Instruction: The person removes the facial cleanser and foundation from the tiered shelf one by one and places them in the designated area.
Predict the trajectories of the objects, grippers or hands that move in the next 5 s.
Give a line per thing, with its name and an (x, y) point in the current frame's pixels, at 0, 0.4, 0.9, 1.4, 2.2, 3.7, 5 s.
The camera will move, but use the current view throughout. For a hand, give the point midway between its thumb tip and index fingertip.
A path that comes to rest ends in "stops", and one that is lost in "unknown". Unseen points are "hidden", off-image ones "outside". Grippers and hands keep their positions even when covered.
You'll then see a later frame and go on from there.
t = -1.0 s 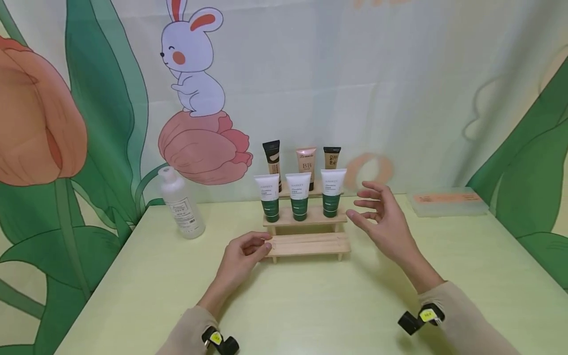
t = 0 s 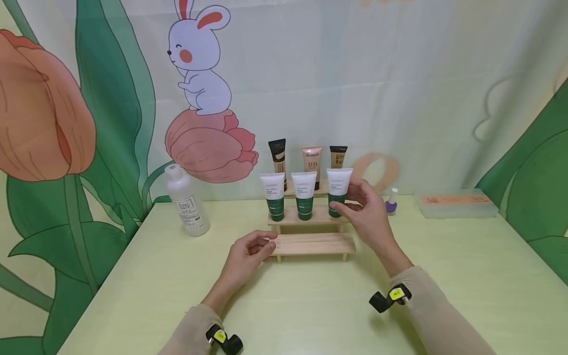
white and green cleanser tube: (338, 191) (342, 190) (373, 171) (431, 164) (494, 186) (490, 235) (490, 241)
right hand: (332, 192) (338, 189) (365, 173) (418, 166) (477, 187) (476, 235) (492, 225)

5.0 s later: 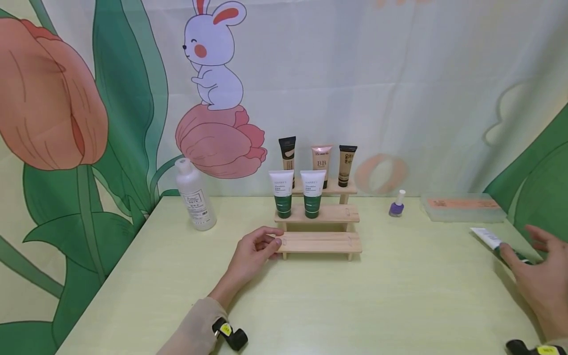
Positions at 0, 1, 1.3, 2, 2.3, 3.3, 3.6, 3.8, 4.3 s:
white and green cleanser tube: (312, 193) (312, 193) (312, 193) (312, 193) (313, 193) (317, 191) (328, 185) (346, 183) (414, 182)
right hand: (500, 230) (442, 208) (405, 195) (328, 182) (316, 184) (315, 189) (326, 184) (342, 183) (405, 182)

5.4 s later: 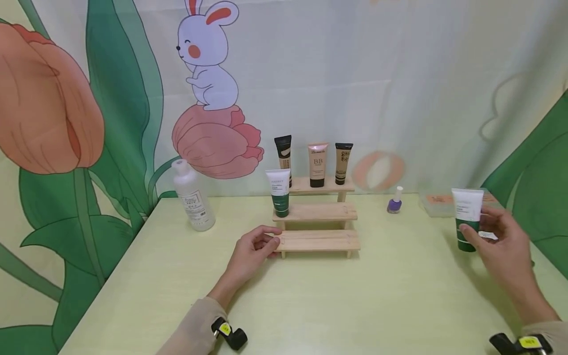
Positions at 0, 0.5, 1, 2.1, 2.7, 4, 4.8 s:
white and green cleanser tube: (467, 219) (456, 232) (446, 239) (450, 245) stops
right hand: (453, 215) (444, 225) (436, 229) (453, 216) (391, 195) (285, 191) (281, 192)

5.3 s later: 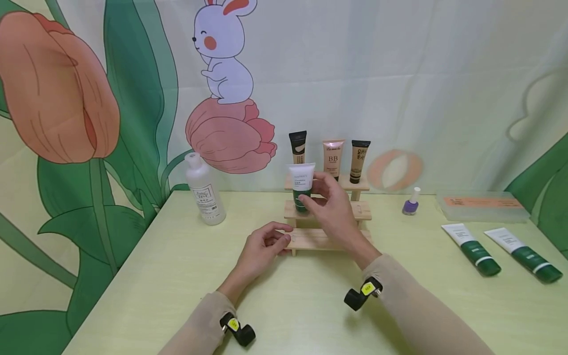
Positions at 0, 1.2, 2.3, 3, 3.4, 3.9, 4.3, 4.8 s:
white and green cleanser tube: (302, 186) (416, 163) (432, 218) (423, 235) (421, 240) (423, 245) stops
right hand: (302, 186) (402, 165) (418, 212) (410, 224) (406, 228) (410, 227) (419, 223) (410, 201)

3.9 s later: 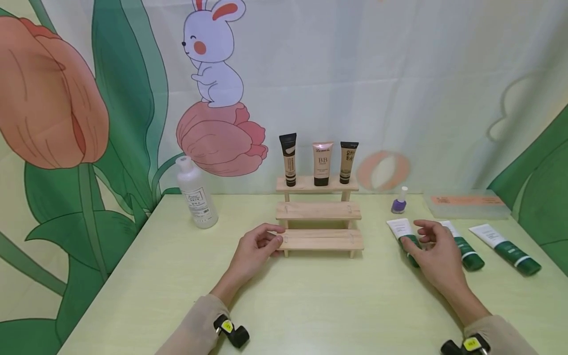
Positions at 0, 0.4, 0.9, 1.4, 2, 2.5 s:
right hand: (399, 226) (407, 221) (398, 200) (360, 165) (344, 160) (343, 162)

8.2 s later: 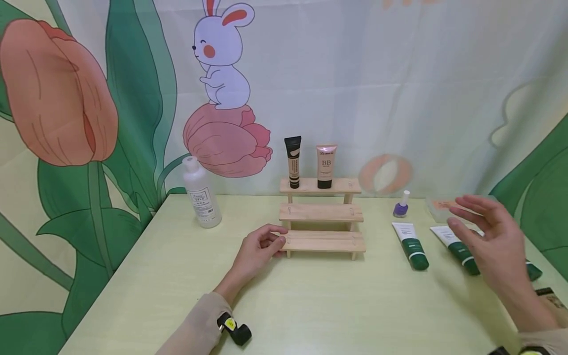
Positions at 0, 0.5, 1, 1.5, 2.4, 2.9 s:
pink BB cream tube: (326, 167) (326, 167) (326, 167) (326, 167) (342, 163) (378, 164)
right hand: (442, 208) (366, 176) (333, 167) (323, 165) (338, 162) (371, 161)

